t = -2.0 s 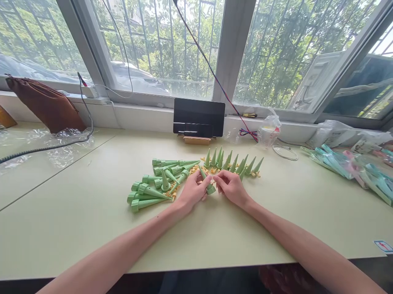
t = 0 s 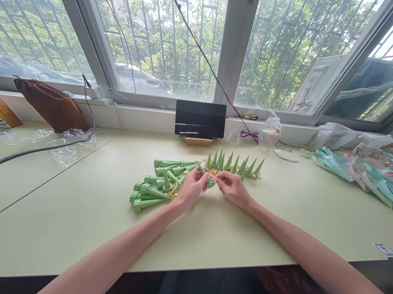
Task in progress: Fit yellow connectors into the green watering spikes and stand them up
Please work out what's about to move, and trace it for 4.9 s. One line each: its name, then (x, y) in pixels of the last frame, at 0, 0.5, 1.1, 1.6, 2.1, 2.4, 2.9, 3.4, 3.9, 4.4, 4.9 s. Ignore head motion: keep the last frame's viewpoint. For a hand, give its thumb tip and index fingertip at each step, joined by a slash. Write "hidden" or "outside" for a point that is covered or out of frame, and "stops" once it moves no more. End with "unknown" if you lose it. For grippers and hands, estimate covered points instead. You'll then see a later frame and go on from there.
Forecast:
green watering spike: (206, 177) (207, 178) (208, 181) (209, 182) (209, 182) (209, 183) (210, 183) (210, 184) (206, 178) (210, 183) (209, 181)
left hand: (212, 173)/(209, 173) (212, 175)/(211, 175) (215, 179)/(212, 181) (218, 181)/(213, 184) (218, 181)/(213, 184) (218, 181)/(213, 184) (217, 181)/(211, 186) (216, 182)/(210, 188) (212, 175)/(211, 178) (217, 180)/(213, 185) (215, 178)/(212, 182)
right hand: (216, 179)/(215, 184) (214, 181)/(214, 186) (215, 181)/(218, 190) (215, 180)/(220, 190) (215, 180)/(218, 190) (215, 181)/(218, 190) (214, 182)/(217, 191) (213, 185)/(217, 192) (213, 184)/(213, 183) (216, 178)/(221, 190) (215, 179)/(222, 190)

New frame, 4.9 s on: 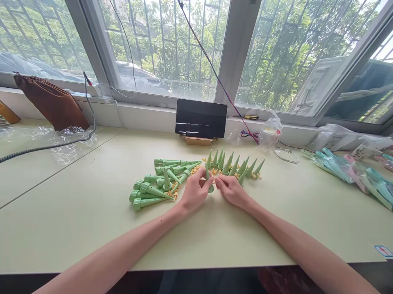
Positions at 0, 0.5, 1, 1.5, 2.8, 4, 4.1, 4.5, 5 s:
left hand: (216, 177)/(212, 181) (216, 181)/(214, 185) (214, 171)/(211, 177) (216, 176)/(211, 173) (212, 170)/(211, 178) (214, 173)/(212, 181) (214, 174)/(213, 180) (216, 177)/(216, 176) (218, 181)/(220, 177)
right hand: (216, 179)/(222, 190) (217, 176)/(225, 188) (221, 173)/(225, 184) (219, 174)/(225, 186) (217, 177)/(223, 189) (218, 178)/(224, 189) (218, 177)/(224, 189) (220, 176)/(223, 188) (220, 175)/(225, 187)

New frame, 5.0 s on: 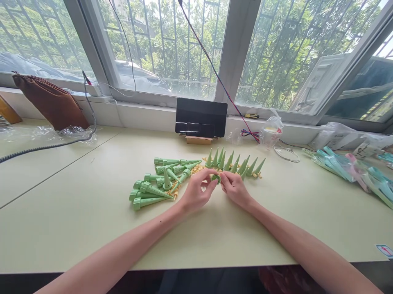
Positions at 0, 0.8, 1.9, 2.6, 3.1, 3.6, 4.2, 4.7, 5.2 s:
left hand: (218, 181)/(220, 176) (219, 178)/(215, 173) (218, 183)/(220, 183) (216, 173)/(212, 178) (217, 175)/(213, 175) (217, 176)/(214, 174) (218, 178)/(215, 175) (217, 175)/(214, 175) (216, 180)/(218, 177)

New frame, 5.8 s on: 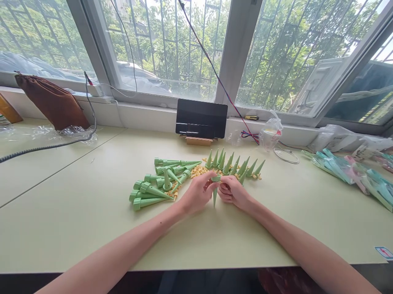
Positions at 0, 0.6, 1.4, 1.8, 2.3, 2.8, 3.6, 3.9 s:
green watering spike: (216, 188) (216, 187) (215, 177) (215, 177) (214, 178) (213, 180) (213, 182) (214, 183)
left hand: (218, 183)/(217, 183) (219, 182)/(217, 183) (216, 173)/(213, 186) (213, 171)/(213, 186) (214, 171)/(215, 187) (214, 172)/(214, 188) (213, 174)/(214, 185) (215, 177)/(217, 182)
right hand: (219, 181)/(230, 189) (219, 179)/(230, 189) (221, 174)/(224, 187) (220, 173)/(223, 186) (220, 174)/(222, 186) (219, 175)/(223, 188) stops

